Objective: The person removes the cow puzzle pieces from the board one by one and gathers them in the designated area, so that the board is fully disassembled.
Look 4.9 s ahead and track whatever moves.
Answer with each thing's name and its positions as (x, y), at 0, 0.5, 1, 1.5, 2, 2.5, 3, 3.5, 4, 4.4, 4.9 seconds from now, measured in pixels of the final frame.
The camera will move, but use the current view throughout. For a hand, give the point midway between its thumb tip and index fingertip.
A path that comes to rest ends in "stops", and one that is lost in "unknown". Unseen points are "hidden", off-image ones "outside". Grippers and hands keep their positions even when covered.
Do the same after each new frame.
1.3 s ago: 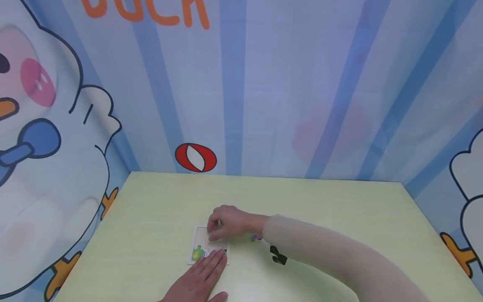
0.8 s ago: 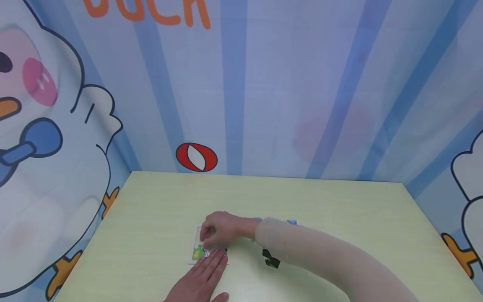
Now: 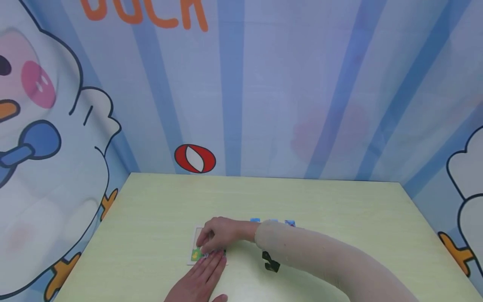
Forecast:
green and yellow corner puzzle piece: (196, 254) (196, 254) (197, 254) (198, 252) (213, 239) (232, 234) (246, 229) (255, 242) (256, 248) stops
right hand: (203, 242) (203, 241) (202, 239) (203, 236) (216, 224) (233, 219) (246, 216) (254, 228) (255, 233) (255, 235) (255, 237)

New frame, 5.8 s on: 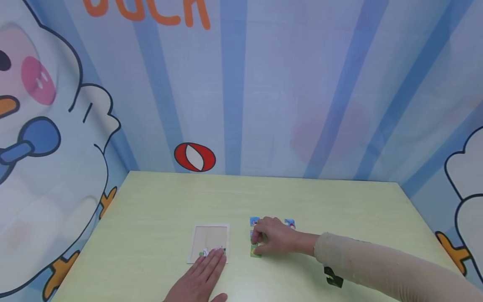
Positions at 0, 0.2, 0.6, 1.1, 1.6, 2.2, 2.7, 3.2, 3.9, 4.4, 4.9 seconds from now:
green edge puzzle piece with cow front legs: (205, 253) (205, 253) (205, 253) (205, 253) (205, 253) (205, 253) (205, 253) (207, 254) (207, 255) (207, 254) (213, 239)
right hand: (254, 241) (254, 241) (254, 241) (244, 235) (223, 227) (210, 237) (209, 241) (209, 243) (207, 242) (208, 240) (213, 228)

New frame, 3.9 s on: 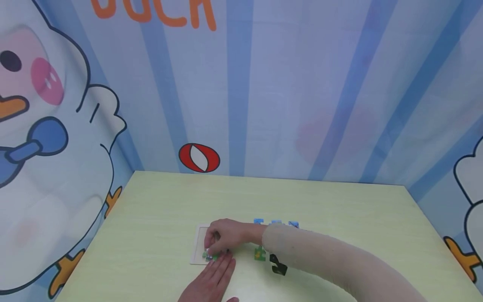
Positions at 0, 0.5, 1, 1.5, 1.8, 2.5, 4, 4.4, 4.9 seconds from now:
green edge puzzle piece with cow front legs: (211, 256) (211, 255) (217, 240) (232, 234) (242, 230) (265, 235) (280, 256) stops
right hand: (211, 243) (211, 241) (217, 229) (231, 223) (240, 219) (261, 223) (273, 241) stops

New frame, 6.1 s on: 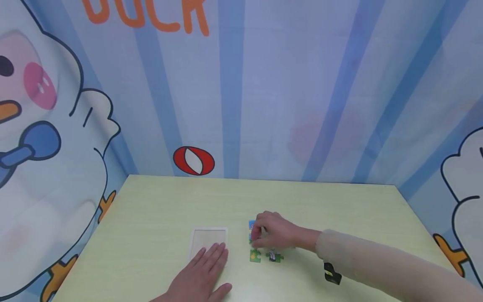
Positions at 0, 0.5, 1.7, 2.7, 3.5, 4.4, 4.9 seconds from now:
corner puzzle piece with cow hind legs: (219, 254) (219, 254) (219, 254) (218, 257) (218, 259) (236, 246) (252, 240)
left hand: (230, 258) (215, 237) (213, 240) unknown
right hand: (252, 236) (237, 240) (220, 249) (221, 245) (220, 244) (238, 233) (252, 228)

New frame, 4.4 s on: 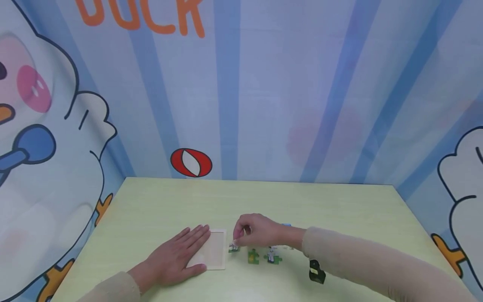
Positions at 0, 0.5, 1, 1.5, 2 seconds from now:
corner puzzle piece with cow hind legs: (234, 248) (250, 242) (267, 241) (280, 244) (288, 253)
right hand: (236, 235) (250, 229) (265, 228) (278, 232) (285, 239)

